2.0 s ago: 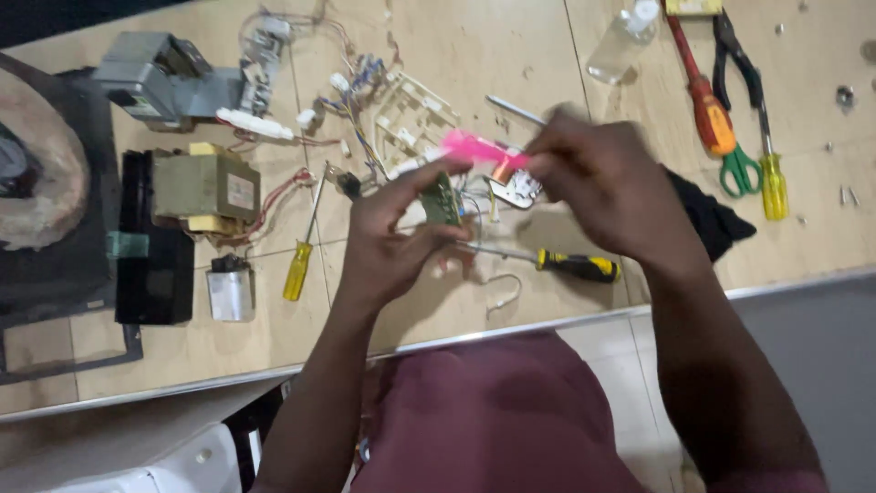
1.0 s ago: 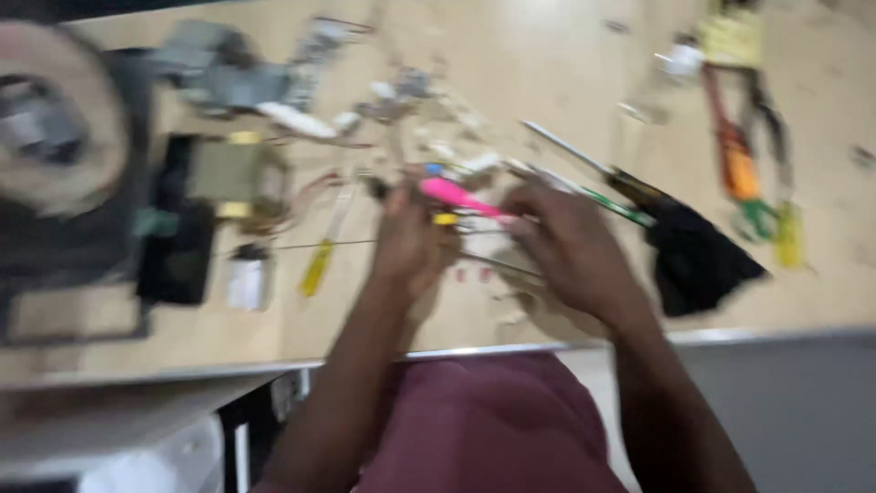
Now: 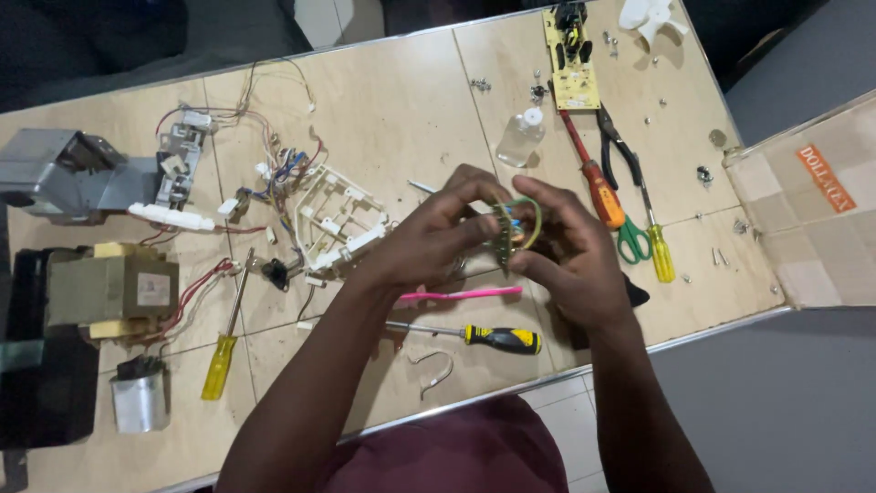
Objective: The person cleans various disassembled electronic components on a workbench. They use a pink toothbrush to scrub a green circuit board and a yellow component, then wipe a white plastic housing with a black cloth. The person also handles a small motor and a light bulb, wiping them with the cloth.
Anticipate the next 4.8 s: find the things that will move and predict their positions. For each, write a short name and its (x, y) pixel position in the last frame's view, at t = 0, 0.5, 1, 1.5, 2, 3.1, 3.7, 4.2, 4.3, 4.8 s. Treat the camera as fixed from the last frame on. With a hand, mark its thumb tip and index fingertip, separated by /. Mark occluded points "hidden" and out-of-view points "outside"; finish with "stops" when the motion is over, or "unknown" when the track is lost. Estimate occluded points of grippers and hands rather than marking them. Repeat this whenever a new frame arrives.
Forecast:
small green and yellow circuit board: (504, 236) (515, 34) outside (526, 13) (536, 29) hidden hidden hidden hidden hidden
white plastic housing: (339, 222) (339, 222) (339, 222) (339, 222) (339, 222) (339, 218) (350, 212) (337, 236) stops
left hand: (503, 231)/(510, 220) (501, 24)/(511, 26) (467, 28)/(463, 29) (484, 65)/(484, 69) (396, 258)/(401, 251) (335, 251)/(325, 237) (357, 252)/(341, 231) (336, 267)/(317, 283) (331, 280)/(305, 270) (393, 295)/(354, 263)
right hand: (511, 264)/(524, 179) (516, 53)/outside (507, 28)/outside (525, 43)/outside (629, 33)/(642, 14) (361, 239)/(356, 230) (400, 249)/(386, 219) (435, 298)/(446, 231) (428, 295)/(439, 236) (452, 276)/(448, 241)

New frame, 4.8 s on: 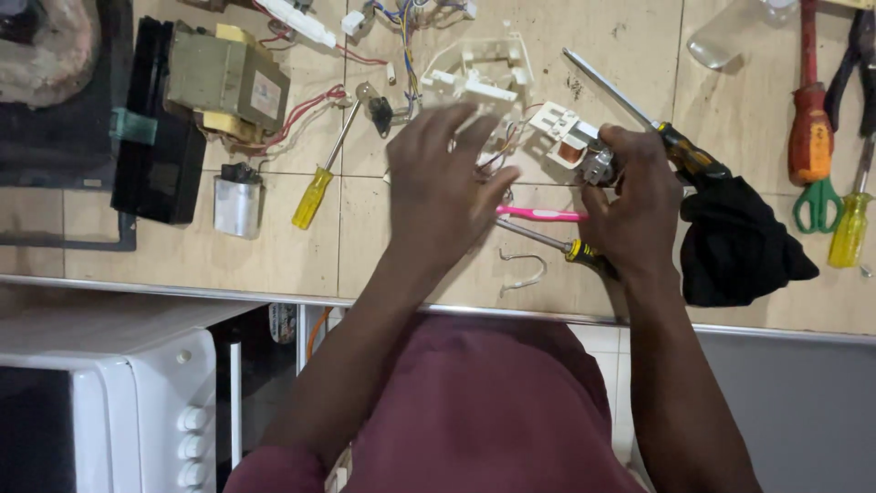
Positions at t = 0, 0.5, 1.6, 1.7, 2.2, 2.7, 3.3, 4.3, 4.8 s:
white plastic housing: (476, 85) (500, 112) (497, 121) (495, 120) (497, 117) (511, 116) (508, 115) (514, 136) (493, 117)
small motor with copper coil: (580, 148) (584, 144) (574, 111) (576, 106) (573, 124) (570, 101) (561, 99) (540, 98) (559, 109)
left hand: (522, 172)/(495, 118) (497, 155)/(492, 86) (494, 209)/(489, 151) (499, 211)/(480, 93) (504, 178)/(439, 54) (521, 177)/(473, 87) (513, 177)/(496, 125) (469, 206)/(491, 49) (464, 197)/(473, 23)
right hand: (585, 176)/(605, 129) (583, 181)/(602, 108) (601, 146)/(562, 73) (597, 146)/(561, 70) (575, 175)/(566, 91) (572, 92)/(564, 61) (551, 87)/(587, 36) (528, 136)/(563, 42) (548, 159)/(567, 66)

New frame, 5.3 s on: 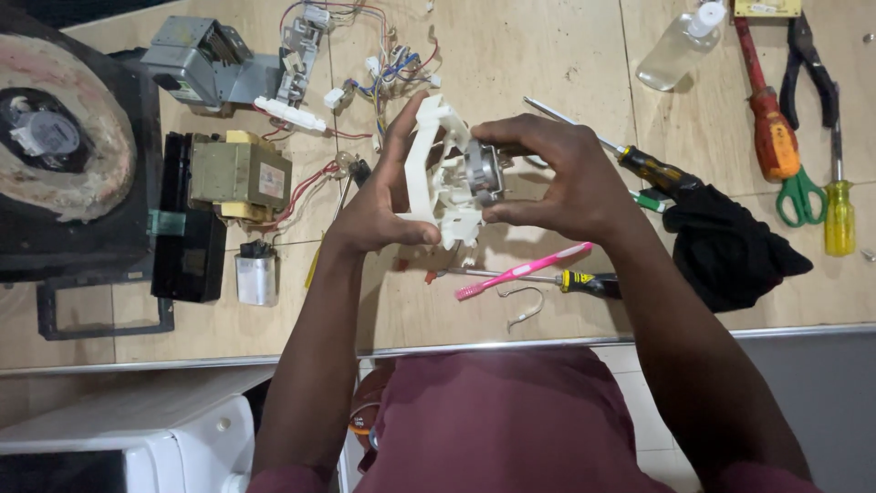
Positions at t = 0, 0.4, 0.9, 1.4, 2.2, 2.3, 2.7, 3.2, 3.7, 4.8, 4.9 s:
white plastic housing: (443, 171) (445, 173) (439, 166) (431, 161) (439, 166) (439, 165) (442, 166) (433, 174) (429, 185) (422, 103) (421, 104)
small motor with copper coil: (483, 170) (511, 141) (517, 134) (494, 162) (496, 158) (495, 157) (497, 162) (479, 173) (475, 184) (533, 175) (531, 172)
left hand: (446, 251)/(422, 92) (432, 241)/(421, 94) (405, 174)/(430, 95) (348, 103)/(448, 95) (357, 130)/(448, 89) (358, 129)/(449, 88) (404, 173)/(433, 86) (370, 174)/(414, 87) (426, 272)/(409, 97) (386, 49)/(394, 76) (380, 40)/(418, 68)
right hand: (480, 217)/(476, 133) (497, 187)/(517, 110) (506, 173)/(519, 99) (493, 209)/(495, 122) (486, 202)/(499, 122) (484, 201)/(497, 120) (491, 212)/(502, 123) (472, 231)/(484, 130) (468, 227)/(470, 141) (545, 185)/(552, 130) (558, 168)/(553, 141)

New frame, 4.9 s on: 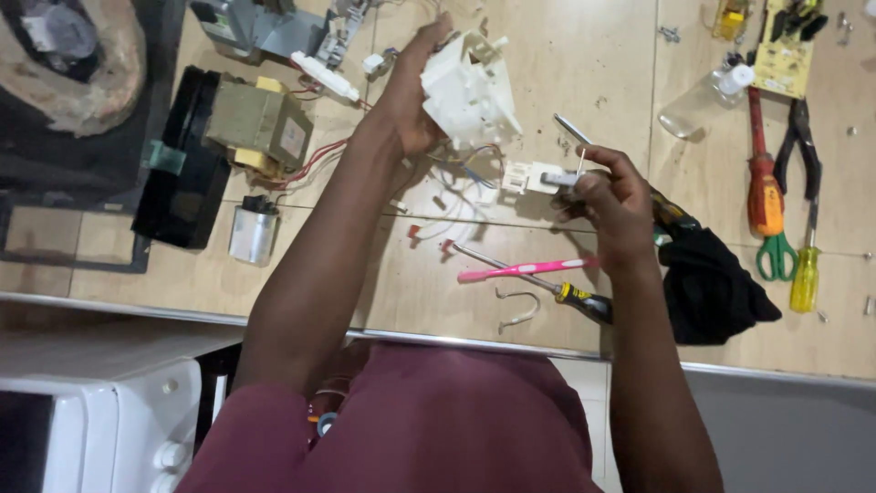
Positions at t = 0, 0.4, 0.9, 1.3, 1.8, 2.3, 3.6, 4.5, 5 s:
white plastic housing: (469, 90) (476, 95) (441, 124) (443, 134) (460, 133) (454, 135) (461, 138) (464, 143) (463, 149)
small motor with copper coil: (554, 179) (578, 175) (581, 154) (554, 185) hidden hidden hidden (539, 233) (539, 233)
left hand: (447, 19)/(475, 55) (425, 26)/(507, 45) (443, 75)/(453, 77) (461, 86)/(459, 92) (474, 87)/(464, 100) (475, 90)/(472, 102) (481, 91)/(479, 114) (482, 95)/(481, 119) (488, 105)/(485, 121)
right hand: (582, 180)/(580, 154) (645, 160)/(581, 157) (586, 154)/(588, 129) (534, 196)/(542, 155) (531, 151)/(525, 144) (516, 153)/(516, 160) (512, 169)/(514, 160) (519, 164)/(516, 168) (511, 175)/(512, 182)

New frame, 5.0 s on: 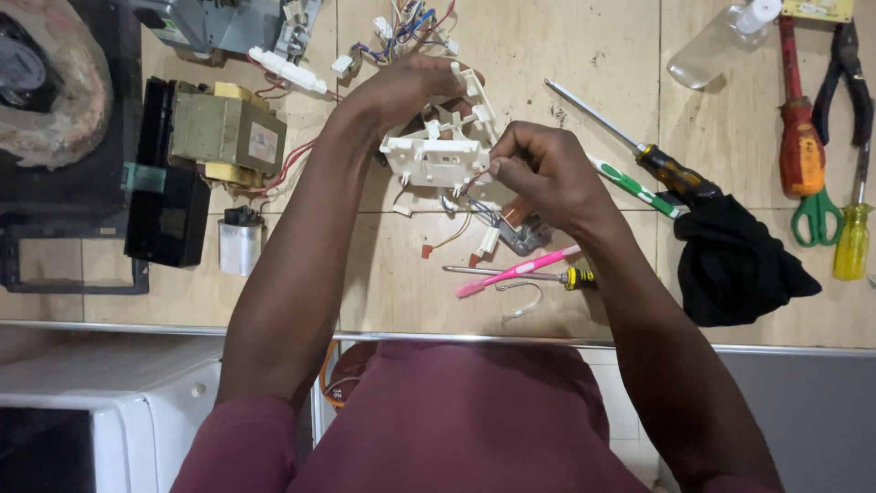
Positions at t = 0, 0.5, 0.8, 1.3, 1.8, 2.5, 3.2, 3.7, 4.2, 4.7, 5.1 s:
white plastic housing: (441, 137) (446, 145) (444, 145) (449, 127) (482, 120) (516, 116) (552, 96) (543, 93) (520, 94) (497, 106) (511, 97)
black cloth: (739, 264) (739, 264) (739, 264) (739, 264) (739, 264) (739, 264) (739, 264) (709, 257) (769, 244) (650, 171) (666, 187)
left hand: (463, 84)/(462, 103) (471, 93)/(469, 108) (471, 96)/(469, 113) (476, 67)/(486, 85) (512, 65)/(520, 51) (471, 27)/(540, 5) (509, 120)/(483, 38) (523, 150)/(491, 42) (487, 129)/(464, 67) (521, 167)/(478, 71) (531, 163)/(481, 54)
right hand: (492, 164)/(495, 172) (500, 171)/(495, 176) (498, 171)/(488, 171) (514, 186)/(514, 162) (512, 170)/(526, 191) (519, 119)/(566, 55) (605, 89)/(574, 81) (739, 187)/(739, 183) (795, 214)/(793, 208) (502, 116)/(515, 110) (531, 142)/(528, 115)

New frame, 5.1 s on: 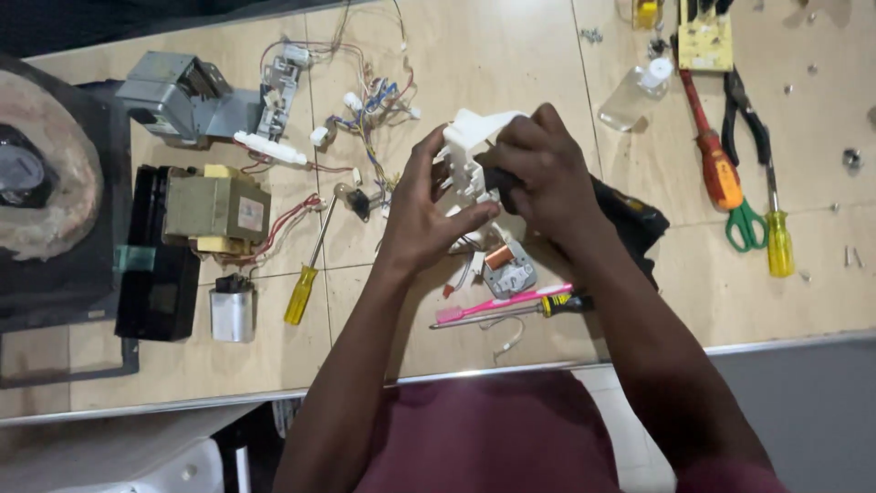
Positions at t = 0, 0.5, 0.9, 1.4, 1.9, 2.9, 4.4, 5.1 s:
white plastic housing: (474, 157) (482, 162) (472, 159) (456, 155) (478, 157) (484, 149) (495, 159) (499, 168)
black cloth: (609, 219) (628, 241) (600, 241) (532, 228) (602, 171) (594, 249) (603, 259) (611, 250)
left hand: (498, 209)/(444, 125) (494, 209)/(438, 129) (498, 209)/(432, 126) (493, 211)/(428, 134) (480, 204)/(427, 142) (496, 197)/(435, 123) (495, 219)/(429, 132) (501, 222)/(443, 134)
right hand: (494, 193)/(490, 170) (509, 171)/(508, 165) (475, 185)/(478, 158) (492, 163)/(471, 156) (653, 122)/(679, 109) (499, 196)/(496, 169) (513, 219)/(502, 199) (504, 233)/(487, 223)

